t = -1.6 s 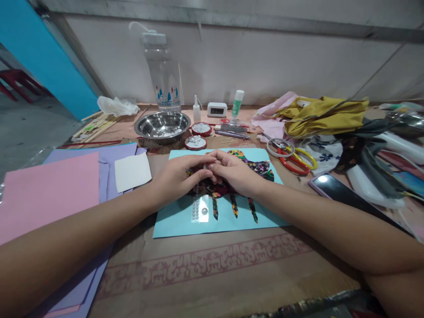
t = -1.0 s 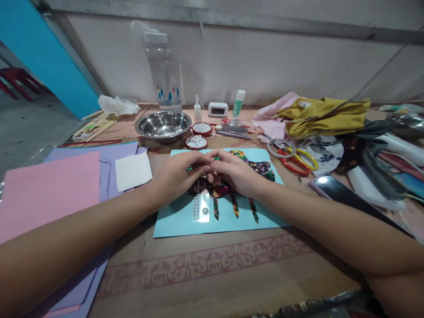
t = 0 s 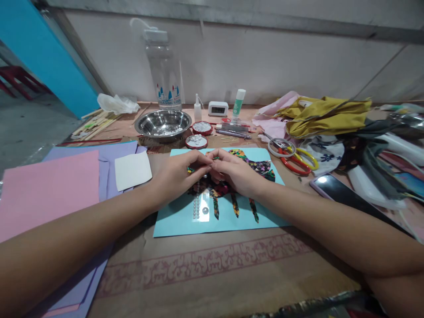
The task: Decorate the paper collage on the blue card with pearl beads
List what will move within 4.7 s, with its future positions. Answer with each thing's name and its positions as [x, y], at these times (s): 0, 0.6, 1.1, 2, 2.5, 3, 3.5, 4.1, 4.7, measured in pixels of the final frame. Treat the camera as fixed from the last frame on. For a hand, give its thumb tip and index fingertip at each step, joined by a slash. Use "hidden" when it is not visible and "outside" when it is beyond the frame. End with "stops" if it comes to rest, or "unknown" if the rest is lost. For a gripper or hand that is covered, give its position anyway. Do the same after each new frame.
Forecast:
left hand: [209, 168]/[211, 166] [210, 168]/[211, 167] [209, 172]/[211, 170] [214, 171]/[216, 158] [210, 169]/[209, 169] [210, 171]/[208, 172] [211, 166]/[207, 167] [212, 169]/[215, 165] [211, 172]/[218, 168]

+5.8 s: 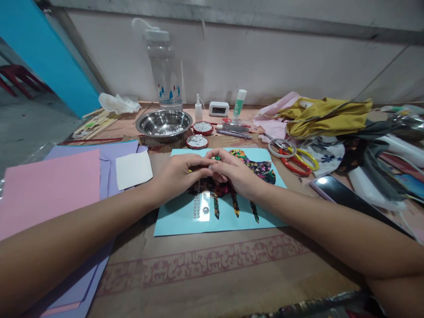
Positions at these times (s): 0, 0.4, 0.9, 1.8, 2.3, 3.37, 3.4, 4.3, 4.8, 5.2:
left hand: [212, 171]/[218, 166] [211, 172]/[218, 165] [209, 172]/[218, 167] [210, 171]/[220, 166] [209, 165]/[220, 161] [204, 165]/[208, 172] [204, 165]/[208, 172] [208, 164]/[210, 171] [205, 166]/[209, 175] [205, 162]/[210, 170]
right hand: [213, 170]/[208, 162] [213, 170]/[208, 162] [216, 174]/[211, 164] [216, 173]/[211, 162] [213, 156]/[204, 155] [204, 166]/[202, 160] [204, 166]/[202, 160] [206, 165]/[205, 160] [206, 168]/[204, 161] [208, 162]/[208, 157]

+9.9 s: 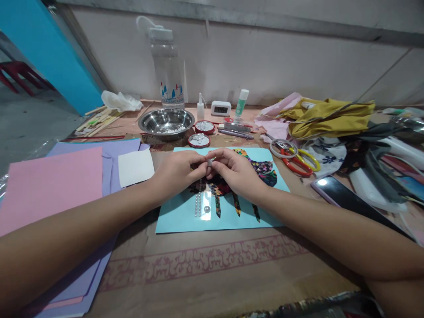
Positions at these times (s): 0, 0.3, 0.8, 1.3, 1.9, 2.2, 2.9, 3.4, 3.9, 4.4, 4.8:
left hand: [207, 165]/[207, 174] [204, 164]/[205, 173] [205, 162]/[204, 174] [205, 164]/[202, 176] [208, 162]/[208, 166] [211, 162]/[213, 146] [212, 169]/[215, 155] stops
right hand: [211, 163]/[206, 159] [212, 163]/[206, 160] [212, 159]/[207, 157] [210, 162]/[204, 160] [212, 158]/[204, 154] [211, 160]/[202, 156] [208, 165]/[200, 165] [208, 165]/[200, 166] [207, 166]/[200, 164] [208, 167]/[200, 165] [213, 158]/[203, 154]

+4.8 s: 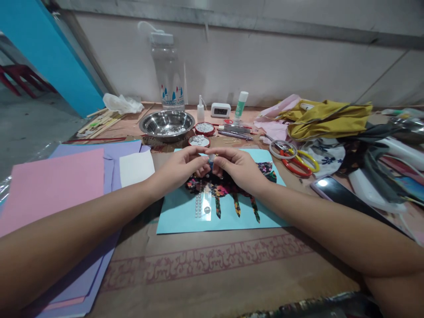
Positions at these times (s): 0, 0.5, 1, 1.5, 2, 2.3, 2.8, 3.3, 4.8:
large silvery pearl bead: [211, 161] [210, 161] [209, 162] [210, 159] [211, 161] [210, 161] [208, 164] [202, 188] [201, 192]
left hand: [211, 160]/[213, 156] [210, 162]/[209, 169] [196, 158]/[196, 165] [206, 155]/[208, 157] [195, 139]/[187, 160] [167, 112]/[162, 115] [148, 111]/[150, 110] [204, 190]/[207, 186] [202, 190]/[204, 187]
right hand: [213, 159]/[203, 155] [212, 162]/[202, 155] [210, 164]/[205, 160] [211, 161]/[209, 157] [208, 165]/[210, 157] [208, 166]/[210, 160] [209, 169]/[205, 162] [211, 198]/[206, 204] [214, 203]/[208, 212]

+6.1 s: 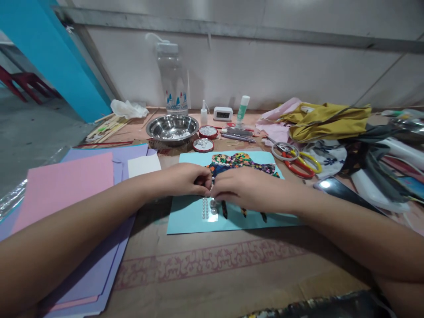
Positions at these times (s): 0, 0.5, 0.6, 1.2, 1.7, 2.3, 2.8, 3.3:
right hand: [218, 195]/[215, 201] [208, 140]/[200, 140] [205, 141]/[196, 140] [204, 139]/[198, 141] [210, 135]/[202, 139] [207, 138]/[200, 137] [204, 141]/[201, 140] [203, 141]/[202, 138]

